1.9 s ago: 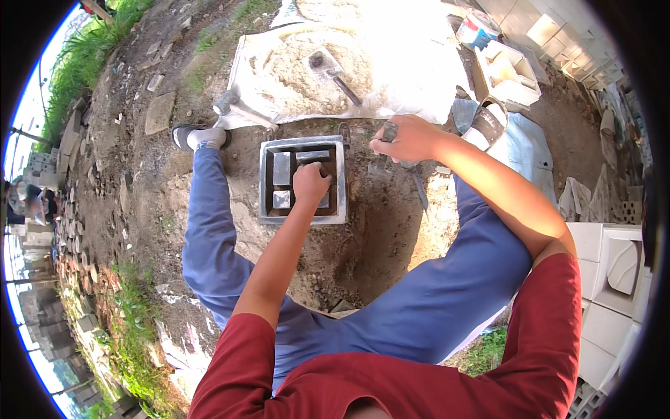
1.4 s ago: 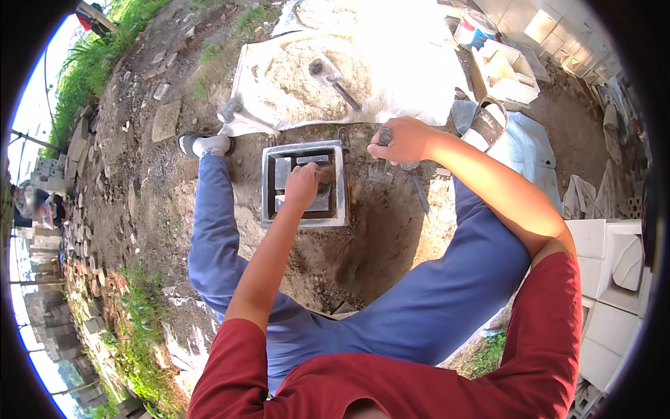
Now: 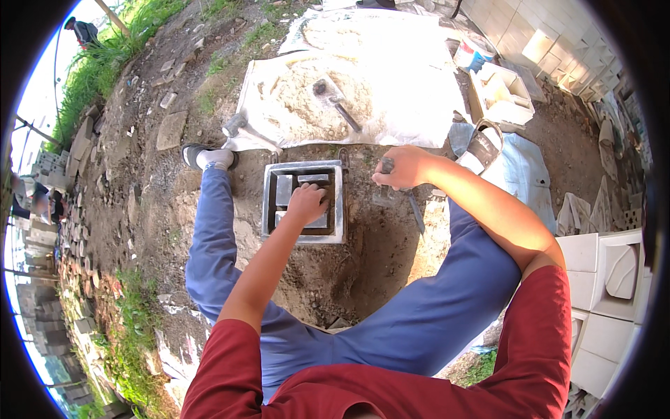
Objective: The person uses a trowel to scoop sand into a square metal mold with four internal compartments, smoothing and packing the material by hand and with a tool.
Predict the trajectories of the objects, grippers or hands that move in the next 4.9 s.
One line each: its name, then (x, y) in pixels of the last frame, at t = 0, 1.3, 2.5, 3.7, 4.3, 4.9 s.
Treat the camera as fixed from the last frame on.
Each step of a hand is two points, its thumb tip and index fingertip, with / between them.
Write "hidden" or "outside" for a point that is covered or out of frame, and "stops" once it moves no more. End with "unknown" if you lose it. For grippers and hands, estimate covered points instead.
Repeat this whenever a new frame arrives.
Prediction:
metal tamping tool with flat bar handle: (385, 177) (385, 175) (377, 168) (367, 173) (372, 174) (382, 178)
left hand: (327, 201)/(322, 195) (323, 249)/(308, 230) (298, 225)/(289, 233) (333, 214)/(327, 206) (333, 203)/(325, 200) (331, 200)/(327, 200)
right hand: (376, 178)/(385, 178) (374, 176)/(385, 175) (366, 162)/(377, 166) (354, 172)/(368, 171) (357, 177)/(372, 171) (367, 181)/(383, 174)

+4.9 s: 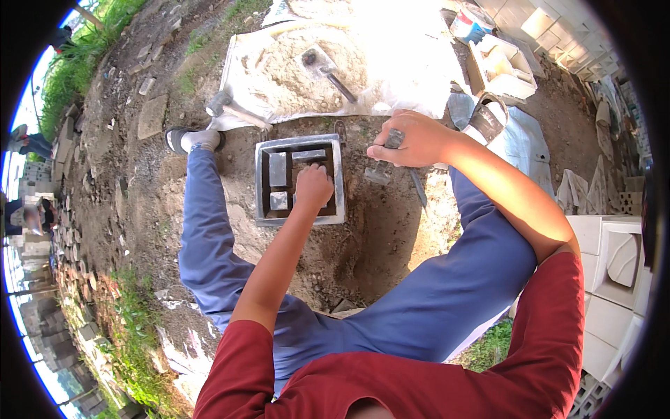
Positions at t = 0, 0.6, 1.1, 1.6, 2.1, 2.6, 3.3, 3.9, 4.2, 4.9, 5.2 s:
metal tamping tool with flat bar handle: (387, 153) (385, 166) (387, 160) (425, 120) (428, 118) (431, 118) (424, 119) (426, 121) (422, 123) stops
left hand: (327, 176)/(322, 176) (314, 176)/(314, 174) (315, 174)/(315, 173) (320, 165)/(314, 170) (317, 168)/(310, 173) (325, 169)/(314, 177) (322, 173)/(309, 178) (321, 172)/(311, 176) (325, 179)/(315, 179) (327, 184)/(318, 180) (327, 201)/(316, 182)
right hand: (372, 157)/(388, 149) (374, 166)/(383, 164) (375, 158)/(384, 163) (417, 109)/(423, 116) (417, 112)/(420, 121) (418, 113)/(424, 123) (412, 114)/(418, 124) (412, 115)/(417, 125) (410, 122)/(413, 130) (407, 124)/(411, 133) (405, 128)/(410, 134)

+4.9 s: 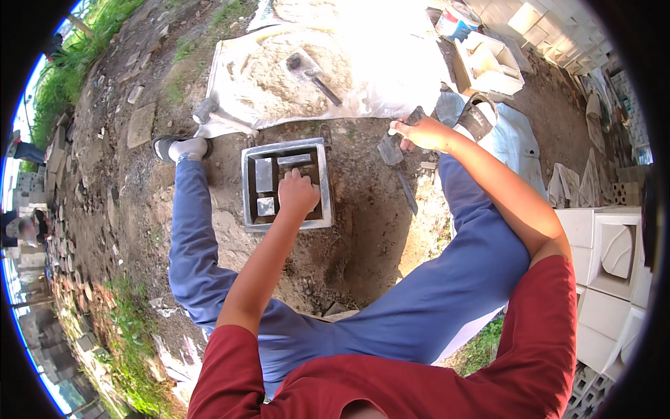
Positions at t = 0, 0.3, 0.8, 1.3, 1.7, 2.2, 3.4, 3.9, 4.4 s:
metal tamping tool with flat bar handle: (405, 127) (406, 127) (396, 122) (329, 144) (286, 170) (270, 170) (284, 175) (284, 173) (286, 169)
left hand: (313, 188)/(305, 184) (313, 205)/(302, 187) (316, 235)/(303, 204) (266, 194)/(245, 181) (268, 188)/(257, 185) (266, 186)/(258, 187) (267, 186)/(260, 189) stops
right hand: (391, 125)/(395, 133) (389, 129)/(394, 135) (383, 113)/(394, 127) (317, 115)/(325, 137) (270, 151)/(282, 168) (254, 153)/(270, 167) (268, 165)/(283, 176) stops

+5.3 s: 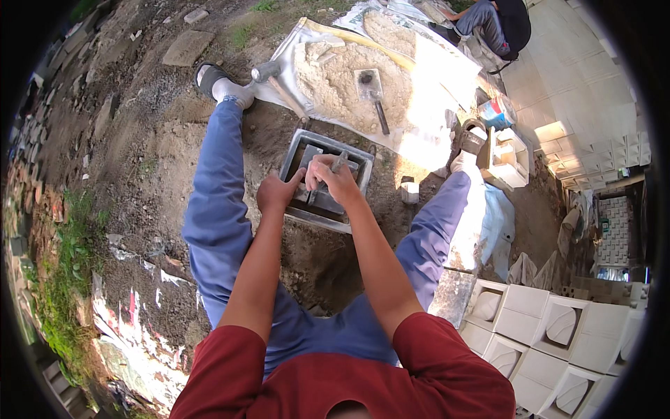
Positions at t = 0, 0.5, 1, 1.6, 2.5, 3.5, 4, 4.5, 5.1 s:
metal tamping tool with flat bar handle: (329, 172) (331, 171) (331, 176) (332, 168) (321, 175) (330, 168) (325, 175) (329, 173) (326, 188)
right hand: (312, 162)/(317, 178) (315, 153)/(325, 177) (320, 156)/(325, 181) (319, 148)/(323, 173) (306, 159)/(309, 182) (317, 147)/(319, 173) (311, 158)/(316, 181) (315, 155)/(318, 179) (316, 169)/(318, 191)

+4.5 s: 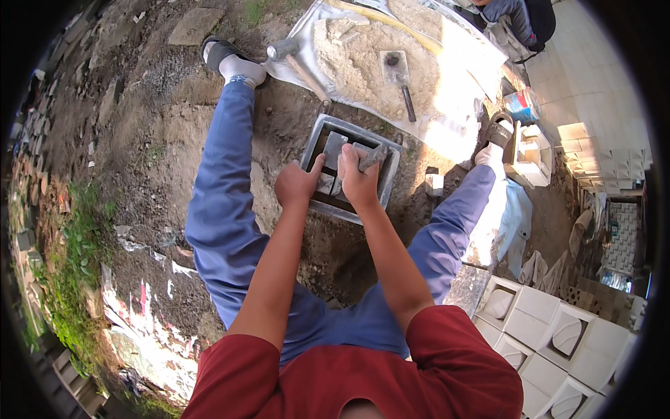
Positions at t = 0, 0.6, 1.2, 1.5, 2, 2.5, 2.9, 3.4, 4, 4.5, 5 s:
metal tamping tool with flat bar handle: (359, 167) (356, 181) (358, 177) (353, 177) (394, 168) (376, 155) (366, 162) (363, 158) (373, 152) (363, 140) (378, 136)
right hand: (345, 145)/(347, 172) (345, 161)/(347, 184) (342, 155)/(343, 182) (341, 159)/(341, 183) (380, 143)/(377, 172) (364, 132)/(360, 160) (352, 140)/(348, 166) (359, 137)/(354, 161) (367, 128)/(353, 150) (361, 123)/(351, 144) (375, 116)/(359, 135)

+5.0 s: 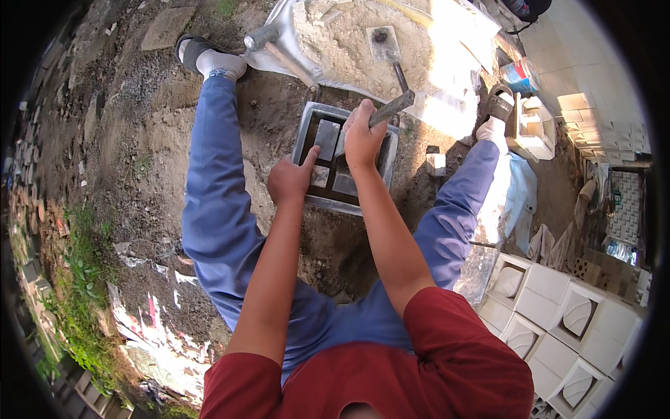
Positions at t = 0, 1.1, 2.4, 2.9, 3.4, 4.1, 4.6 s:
metal tamping tool with flat bar handle: (368, 122) (365, 119) (353, 127) (363, 134) (354, 150) stops
right hand: (363, 100)/(348, 123) (400, 87)/(372, 118) (375, 93)/(359, 128) (390, 108)/(365, 139) (381, 126)/(361, 150) (378, 121)/(360, 149) (373, 118)/(358, 150)

